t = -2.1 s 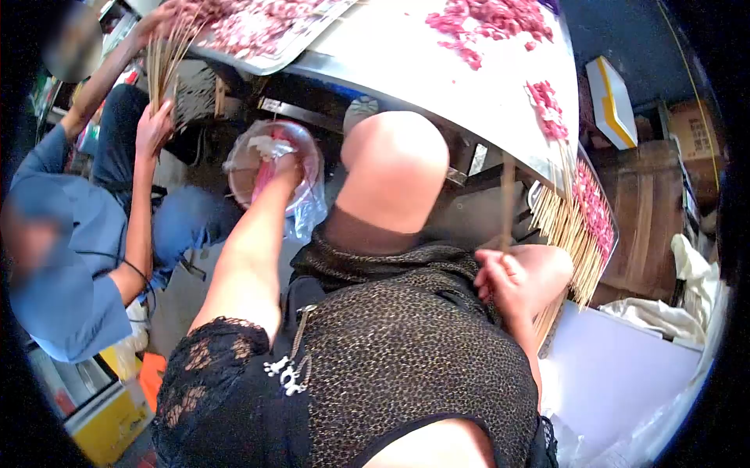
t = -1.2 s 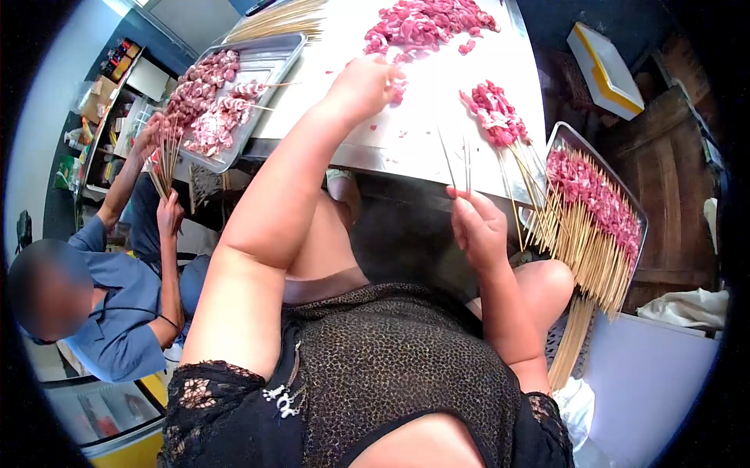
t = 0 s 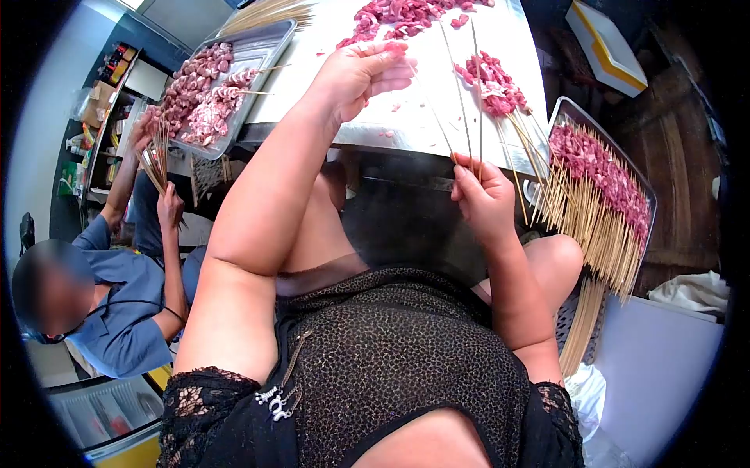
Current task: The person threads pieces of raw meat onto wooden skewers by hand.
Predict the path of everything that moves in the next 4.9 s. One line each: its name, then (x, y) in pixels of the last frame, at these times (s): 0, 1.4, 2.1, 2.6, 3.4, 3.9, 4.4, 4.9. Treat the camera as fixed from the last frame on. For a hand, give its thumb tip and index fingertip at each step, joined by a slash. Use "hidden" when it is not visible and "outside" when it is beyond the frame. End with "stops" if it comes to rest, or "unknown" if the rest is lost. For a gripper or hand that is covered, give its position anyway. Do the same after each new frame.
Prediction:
bunch of wooden skewers: (465, 111) (476, 100) (468, 104) (467, 104) (465, 104) (462, 106) stops
single wooden skewer: (437, 117) (450, 101) (440, 106) (439, 107) (436, 108) stops
piece of raw meat: (396, 48) (432, 67) (425, 78) (429, 88) (436, 110) stops
left hand: (395, 51)/(404, 51) (430, 69)/(441, 71) (403, 50)/(421, 47) (406, 51)/(424, 54) (371, 68)/(370, 64) (396, 45)/(402, 40) (400, 45)/(404, 37) (404, 47)/(406, 37)
right hand: (459, 171)/(452, 160) (463, 155)/(455, 143) (460, 161)/(454, 148) (462, 161)/(457, 149) (455, 164)/(450, 152) stops

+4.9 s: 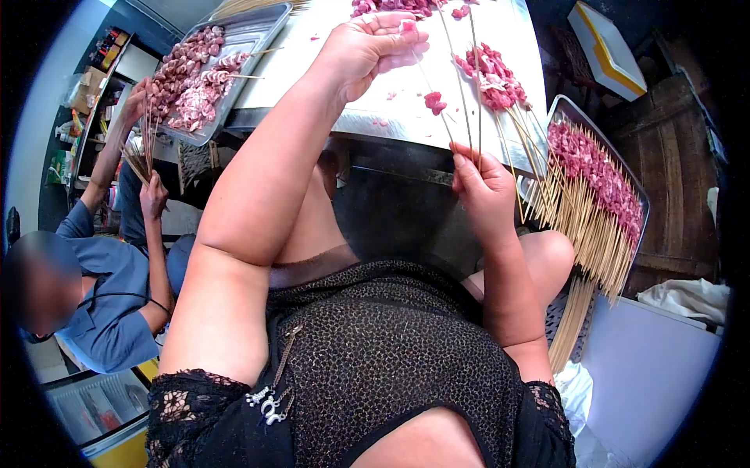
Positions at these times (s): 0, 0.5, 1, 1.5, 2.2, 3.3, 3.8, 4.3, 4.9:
bunch of wooden skewers: (465, 99) (473, 95) (473, 94) (473, 92) (481, 111) (451, 103) (453, 99) (455, 98) (458, 92)
single wooden skewer: (434, 101) (443, 92) (443, 92) (443, 92) (460, 129) (422, 104) (424, 103) (428, 100) (427, 97)
piece of raw meat: (435, 103) (443, 94) (442, 92) (442, 91) hidden (429, 122) (432, 122) stops
piece of raw meat: (408, 27) (427, 32) (423, 34) (430, 51) hidden (421, 102) (425, 101) stops
left hand: (412, 31)/(413, 23) (433, 42)/(433, 31) (414, 31)/(429, 35) (429, 45)/(445, 48) (466, 83)/(472, 96) (371, 23)/(387, 27) (374, 18)/(383, 17) (385, 23)/(396, 19) (370, 10)/(406, 53)

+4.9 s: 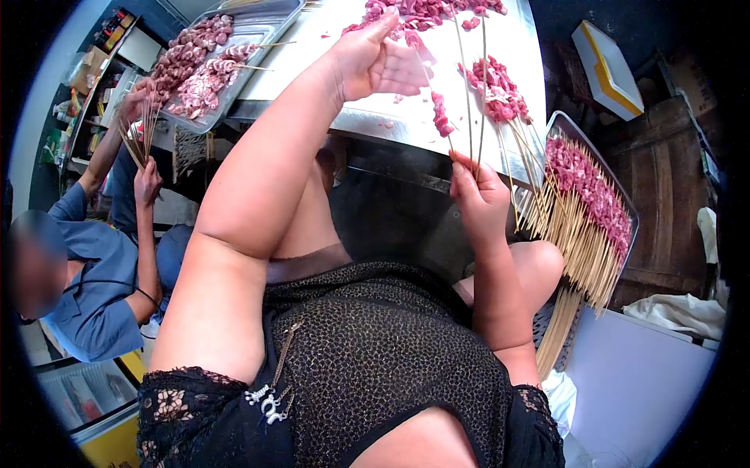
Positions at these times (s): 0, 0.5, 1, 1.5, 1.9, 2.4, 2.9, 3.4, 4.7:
bunch of wooden skewers: (469, 103) (463, 103) (464, 103) (467, 102) (470, 99) (462, 100) (465, 98) (490, 104) (480, 105)
single wooden skewer: (438, 105) (433, 106) (436, 106) (437, 106) (438, 105) (432, 106) (435, 102) (458, 92) (446, 94)
piece of raw meat: (444, 126) (438, 127) (442, 126) (440, 126) (443, 126) (437, 127) (438, 122) (460, 116) (451, 118)
piece of raw meat: (438, 104) (433, 105) (436, 105) (436, 102) (438, 103) (431, 104) (434, 99) (459, 93) (447, 98)
piece of raw meat: (412, 37) (403, 32) (408, 29) (413, 30) (402, 21) (404, 25) (418, 37) (453, 67) (441, 74)
left hand: (392, 14)/(421, 60) (390, 14)/(424, 35) (400, 26)/(418, 31) (415, 36)/(432, 43) (408, 27)/(421, 27) (395, 18)/(409, 20) (407, 27)/(426, 31) (378, 27)/(379, 25) (366, 67)/(366, 68)
right hand: (457, 167)/(452, 155) (451, 167)/(446, 154) (456, 165)/(451, 154) (452, 166)/(444, 155) (456, 164)/(449, 153) (452, 164)/(444, 153) (451, 160)/(443, 151) (469, 155)/(461, 141) (461, 160)/(457, 147)

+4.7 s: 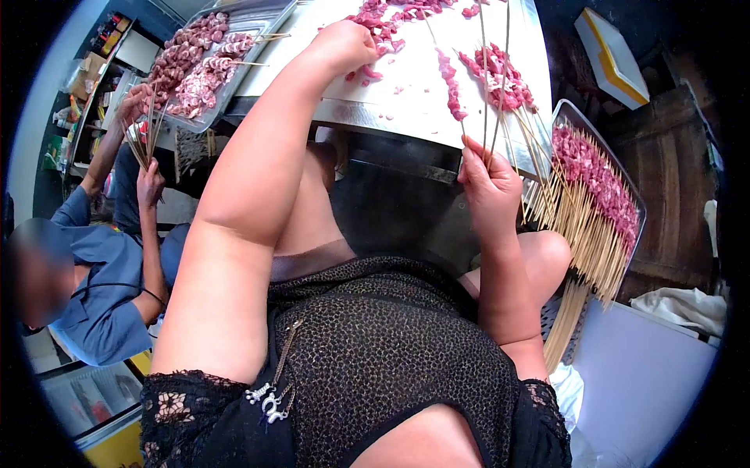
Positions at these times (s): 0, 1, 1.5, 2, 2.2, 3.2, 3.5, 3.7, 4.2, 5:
bunch of wooden skewers: (486, 96) (468, 101) (497, 94) (494, 105) (495, 101) (471, 102) (464, 102) (465, 102) (465, 102) (476, 95)
single wooden skewer: (451, 85) (439, 95) (459, 76) (459, 90) (459, 85) (432, 88) (424, 89) (425, 91) (426, 88) (433, 83)
piece of raw meat: (457, 110) (442, 106) (465, 103) (467, 114) (467, 114) (445, 114) (438, 114) (441, 115) (441, 113) (436, 89)
piece of raw meat: hidden hidden hidden (375, 33) (368, 48) (386, 9) (391, 10) (392, 11) (397, 15) (412, 23)
left hand: (367, 60)/(366, 61) (433, 32)/(456, 48) (402, 44)/(393, 43) (383, 19)/(388, 20) (372, 36)/(374, 31) (382, 7)/(397, 9) (387, 10)/(400, 12) (388, 11)/(401, 13) (390, 15)/(405, 16) (416, 25)/(432, 30)
right hand: (468, 154)/(464, 139) (454, 159)/(451, 142) (471, 156)/(469, 141) (476, 167)/(473, 151) (476, 166)/(473, 150) unknown

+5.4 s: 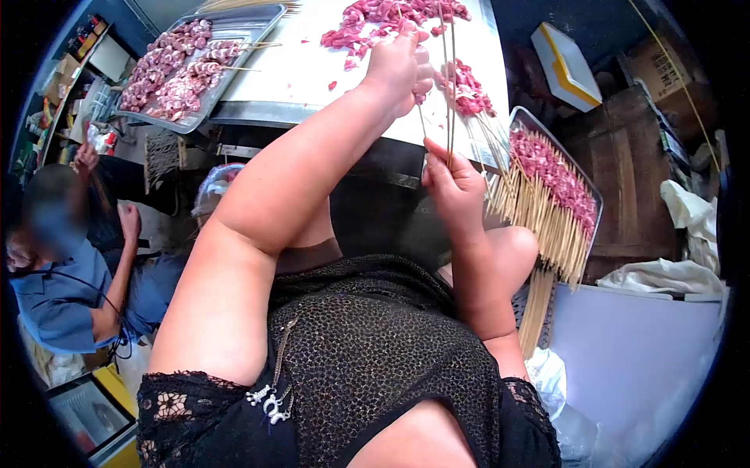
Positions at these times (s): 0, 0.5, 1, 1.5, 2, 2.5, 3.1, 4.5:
bunch of wooden skewers: (448, 94) (495, 94) (507, 54) (436, 94) (449, 100) (449, 100) (453, 90) (449, 104)
single wooden skewer: (420, 94) (479, 56) (460, 85) hidden hidden hidden hidden hidden
piece of raw meat: hidden hidden hidden (391, 37) (389, 23) (401, 35) (437, 91) (425, 96)
left hand: (415, 27)/(428, 39) outside/(385, 5) (359, 58)/(346, 61) (385, 43)/(389, 43) (381, 19)/(394, 22) (392, 29)/(405, 36) (436, 81)/(441, 88) (374, 47)/(379, 59)
right hand: (430, 159)/(426, 142) (504, 150)/(503, 132) (495, 120)/(480, 114) (445, 146)/(437, 145) (447, 158)/(443, 147) (449, 154)/(446, 143) (447, 144)/(442, 134) (445, 153)/(438, 142)

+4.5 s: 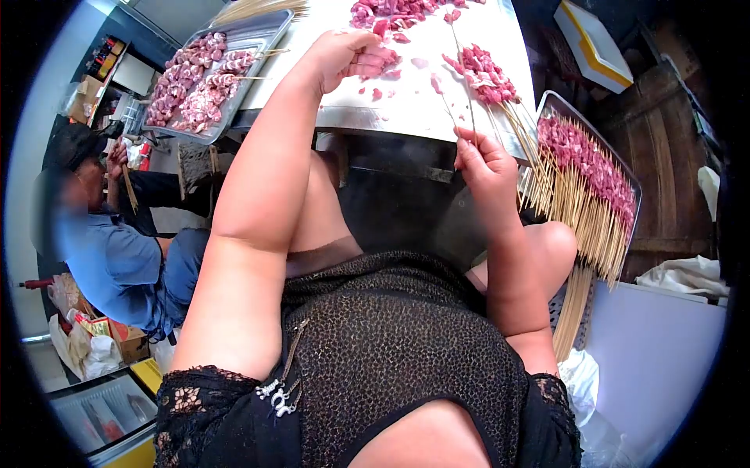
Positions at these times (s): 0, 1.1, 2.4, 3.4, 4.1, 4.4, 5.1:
bunch of wooden skewers: (462, 91) (444, 83) (439, 81) (461, 77) (454, 83) stops
piece of raw meat: (436, 84) (420, 85) (414, 84) (441, 80) (430, 81) stops
piece of raw meat: (381, 28) (390, 22) (386, 21) (431, 54) (418, 57) (417, 60) (414, 61)
left hand: (377, 40)/(385, 51) (385, 19)/(400, 22) (376, 20)/(396, 24) (354, 36)/(350, 31) (350, 24)/(355, 29) (361, 51)/(359, 48) (353, 20)/(364, 27)
right hand: (462, 143)/(455, 132) (446, 141)/(441, 132) (442, 141)/(434, 131) (462, 137)/(454, 125) (454, 138)/(446, 129) stops

